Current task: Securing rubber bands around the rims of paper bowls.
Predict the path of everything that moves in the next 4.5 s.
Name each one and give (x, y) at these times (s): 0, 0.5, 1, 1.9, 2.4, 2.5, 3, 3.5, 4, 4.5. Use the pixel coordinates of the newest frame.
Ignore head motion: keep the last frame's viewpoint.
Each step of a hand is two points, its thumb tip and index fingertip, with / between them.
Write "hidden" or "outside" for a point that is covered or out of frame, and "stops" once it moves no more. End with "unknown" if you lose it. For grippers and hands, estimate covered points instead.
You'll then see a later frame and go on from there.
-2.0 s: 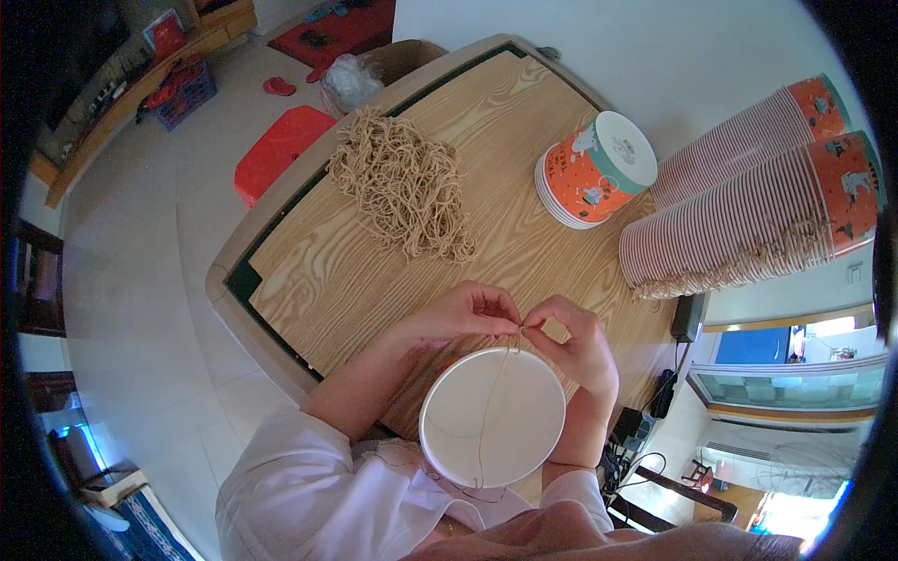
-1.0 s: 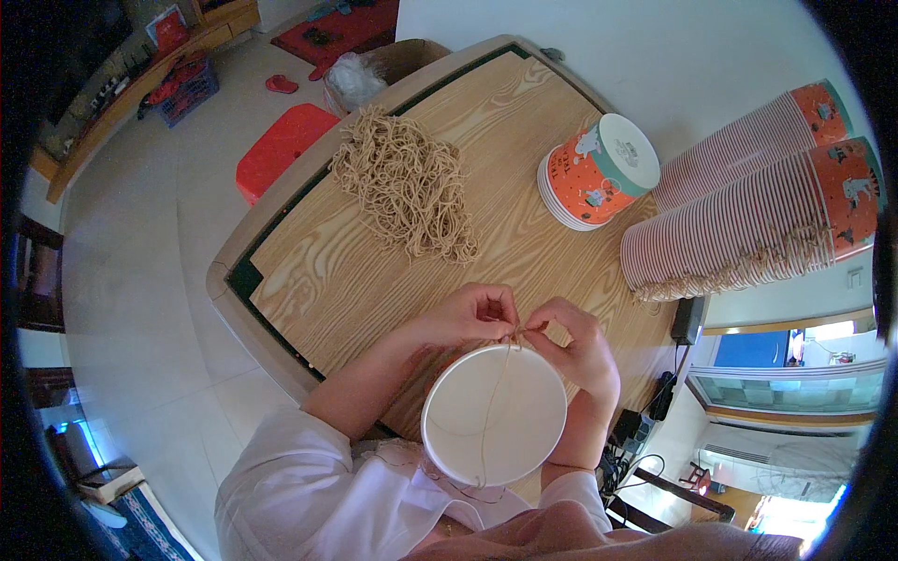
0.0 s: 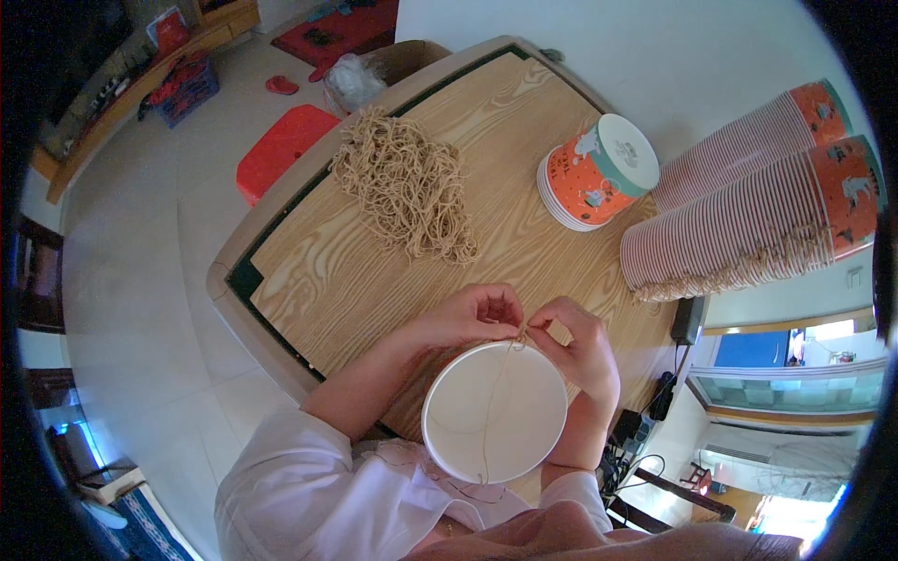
left hand: (516, 336)/(517, 323) (518, 335)/(517, 326) (509, 322)/(506, 317) (515, 328)/(517, 319) (514, 323)/(514, 318) (513, 319)/(512, 317) (511, 309)/(509, 310) (501, 288)/(503, 288) (506, 308)/(518, 301) (500, 300)/(505, 300)
right hand: (535, 335)/(538, 325) (533, 334)/(536, 324) (536, 332)/(536, 319) (533, 328)/(534, 321) (533, 327)/(537, 320) (535, 327)/(540, 315) (532, 336)/(531, 323) stops

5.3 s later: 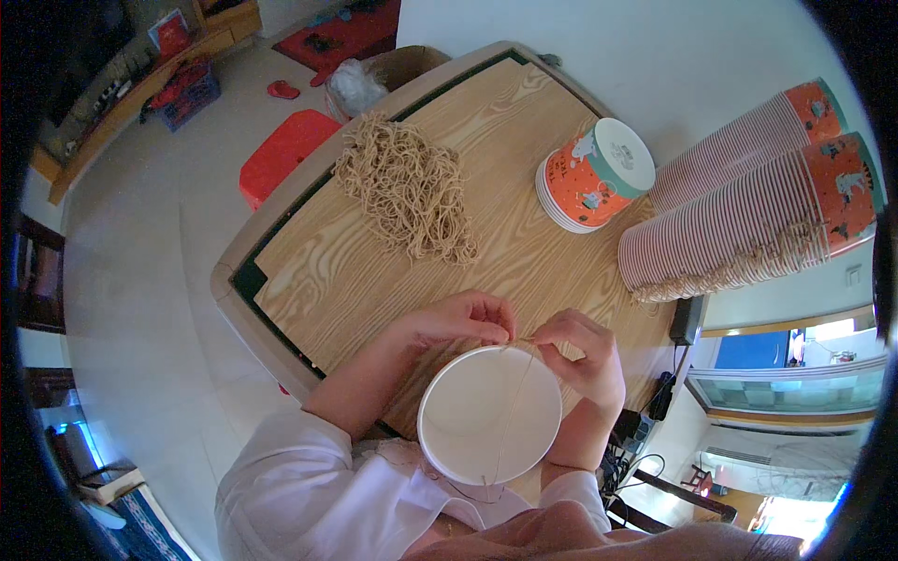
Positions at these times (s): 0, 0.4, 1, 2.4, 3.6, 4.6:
orange and green paper bowl: (490, 415) (493, 414) (491, 415) (492, 398) (380, 279) (443, 345)
tan twine strand: (516, 393) (513, 393) (515, 392) (513, 410) hidden (392, 462)
left hand: (505, 341)/(509, 338) (512, 336)/(515, 334) (507, 336)/(510, 331) (466, 369)/(473, 344) (430, 336)/(424, 327) (415, 363)/(424, 349)
right hand: (539, 346)/(542, 338) (541, 338)/(541, 324) (533, 332)/(537, 317) (549, 360)/(542, 356) (464, 313)/(497, 286) (493, 370)/(489, 337)

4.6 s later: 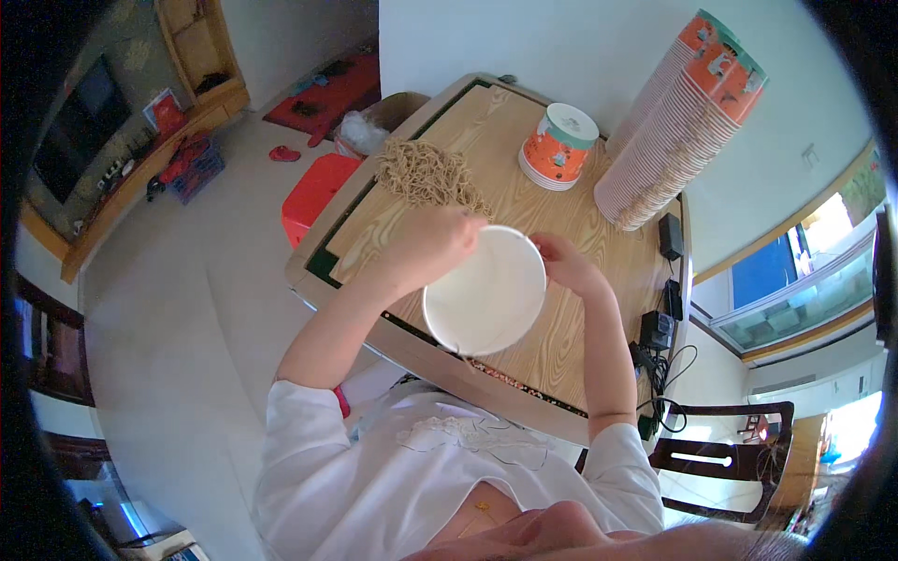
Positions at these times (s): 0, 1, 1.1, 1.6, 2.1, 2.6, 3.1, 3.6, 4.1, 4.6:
orange and green paper bowl: (484, 290) (549, 185) (586, 157) (774, 41) (732, 78) stops
orange and green paper bowl: (560, 143) (560, 143) (560, 143) (560, 143) (560, 143) (560, 143) (560, 143) (560, 153) (558, 145) (579, 128)
tan twine strand: (469, 360) (554, 223) (591, 209) hidden hidden hidden hidden hidden hidden hidden
left hand: (476, 240)/(478, 236) (508, 218)/(495, 182) (536, 194)/(524, 144) (745, 38)/outside (701, 96)/(701, 67) (717, 105)/(717, 97) (707, 104)/(710, 86) (517, 155)/(515, 157) (517, 152)/(515, 153) (524, 126)/(522, 127)
right hand: (525, 271)/(516, 252) (592, 222)/(607, 181) (626, 205)/(649, 158) (798, 75)/(814, 60) (752, 118)/(767, 105) (726, 112)/(731, 106) (731, 106)/(738, 94) (585, 178)/(583, 178) (578, 179)/(577, 181) (602, 155)/(595, 154)

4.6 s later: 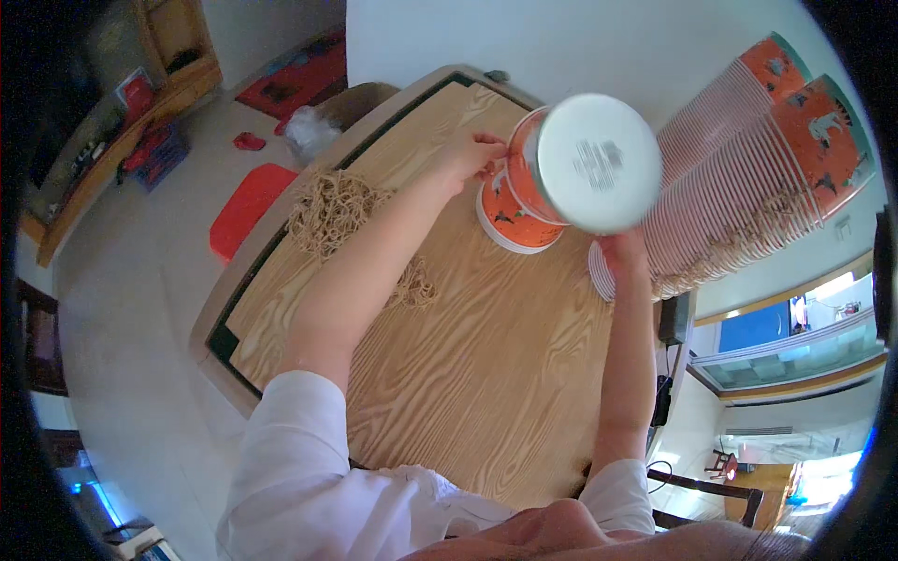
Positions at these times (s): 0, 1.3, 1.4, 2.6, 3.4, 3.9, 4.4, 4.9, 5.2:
orange and green paper bowl: (584, 164) (494, 370) stops
tan twine strand: hidden (530, 343) (530, 339) (560, 344) (556, 333) (556, 335) (558, 349) (444, 314) (449, 310)
left hand: (502, 153)/(500, 153) (520, 350)/(523, 338) (518, 347)/(520, 335) (535, 346)/(533, 337) (542, 342)/(540, 334) (544, 341)/(546, 331) (544, 352)/(550, 341) (532, 342)/(530, 341) (533, 345)/(531, 342)
right hand: (610, 206)/(600, 201) (523, 363)/(538, 329) (529, 357)/(539, 331) (575, 349)/(582, 339) (554, 344)/(568, 328) (559, 344)/(568, 334) (566, 348)/(569, 347) (581, 332)/(580, 325) (565, 347)/(563, 332)

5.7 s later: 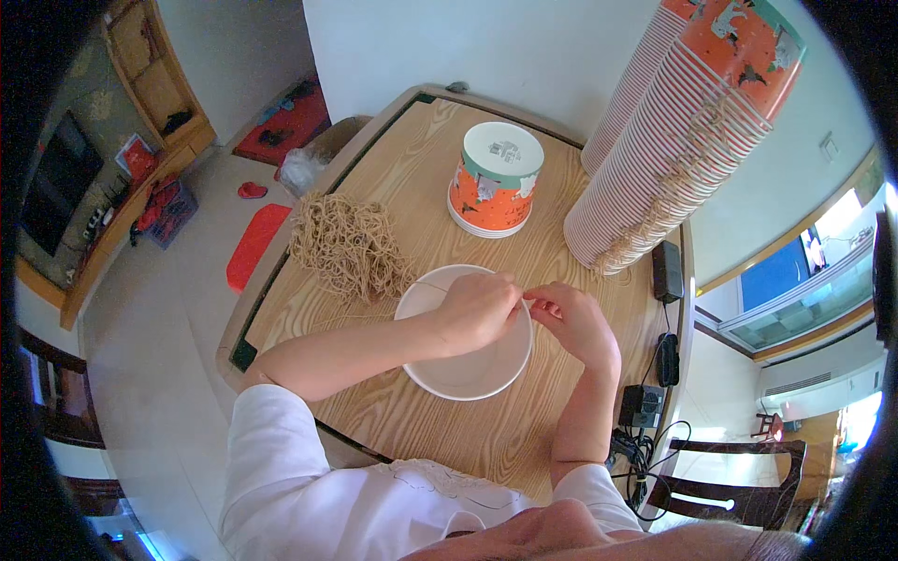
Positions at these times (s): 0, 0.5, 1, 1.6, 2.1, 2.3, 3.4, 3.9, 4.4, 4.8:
orange and green paper bowl: (463, 334) (463, 333) (462, 333) (471, 373) (461, 384) (461, 382) (450, 402) (449, 403) (453, 402) (456, 400)
tan twine strand: (432, 288) (432, 285) (433, 284) (513, 301) (509, 307) (510, 303) (491, 321) (486, 317) (484, 339) (488, 337)
left hand: (510, 311)/(504, 309) (506, 313)/(505, 308) (508, 314)/(506, 306) (494, 311)/(490, 304) (487, 326)/(481, 316) (491, 315)/(484, 304) (470, 333)/(466, 337) (457, 328)/(451, 322) (474, 341)/(476, 336) (478, 344)/(486, 341)
right hand: (535, 314)/(531, 296) (533, 315)/(529, 299) (530, 312)/(526, 298) (532, 315)/(526, 300) (522, 314)/(522, 307) (522, 308)/(523, 301) (522, 313)/(518, 308) (509, 304)/(515, 309) (491, 337)/(488, 328) (496, 328)/(494, 322)

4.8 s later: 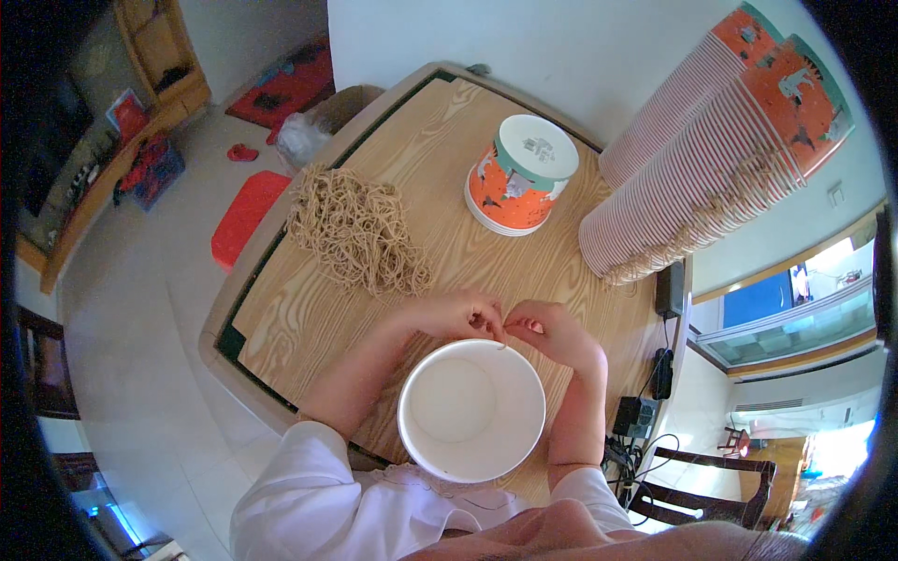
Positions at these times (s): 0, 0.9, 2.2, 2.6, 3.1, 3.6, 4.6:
orange and green paper bowl: (471, 411) (474, 406) (476, 397) stops
tan twine strand: (501, 342) (499, 331) (511, 321) (509, 327) (506, 326) (501, 328) (505, 322)
left hand: (490, 349)/(498, 346) (496, 322)/(492, 333) (506, 318)/(509, 315) (500, 305)/(501, 303) (497, 317)/(502, 313) (486, 317)/(485, 319) (494, 321)/(496, 318)
right hand: (511, 334)/(509, 327) (517, 331)/(513, 323) (526, 317)/(523, 301) (526, 332)/(526, 315) (511, 325)/(509, 316) (513, 336)/(510, 328) (514, 325)/(508, 314)

